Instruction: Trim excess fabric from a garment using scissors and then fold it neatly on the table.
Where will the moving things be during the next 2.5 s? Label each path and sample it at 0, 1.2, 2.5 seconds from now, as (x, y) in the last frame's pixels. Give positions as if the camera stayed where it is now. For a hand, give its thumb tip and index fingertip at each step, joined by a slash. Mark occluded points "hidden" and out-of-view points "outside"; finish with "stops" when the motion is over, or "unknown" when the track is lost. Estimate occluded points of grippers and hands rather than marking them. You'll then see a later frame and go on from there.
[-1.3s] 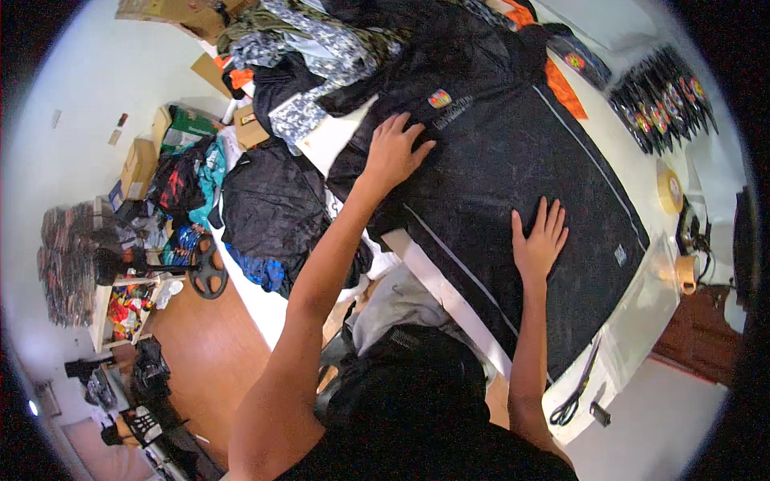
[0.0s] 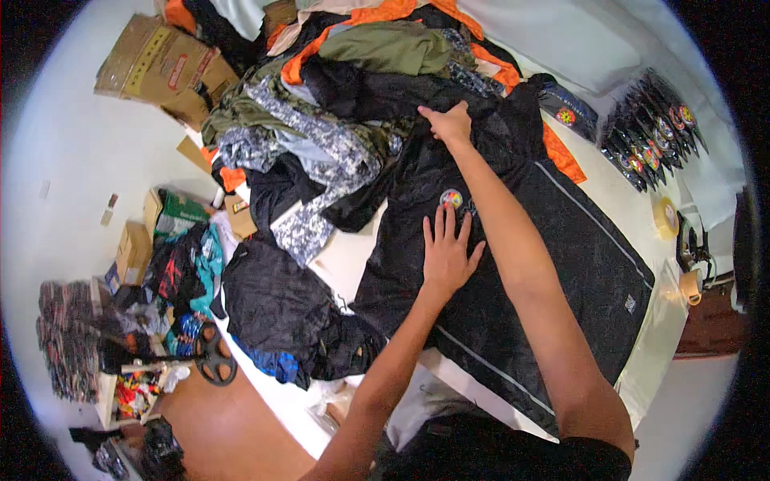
left hand: (481, 243)/(467, 214) (470, 230)/(454, 203) (477, 175)/(473, 151)
right hand: (425, 107)/(466, 103) (517, 220)/(530, 201) (529, 178)/(531, 163)

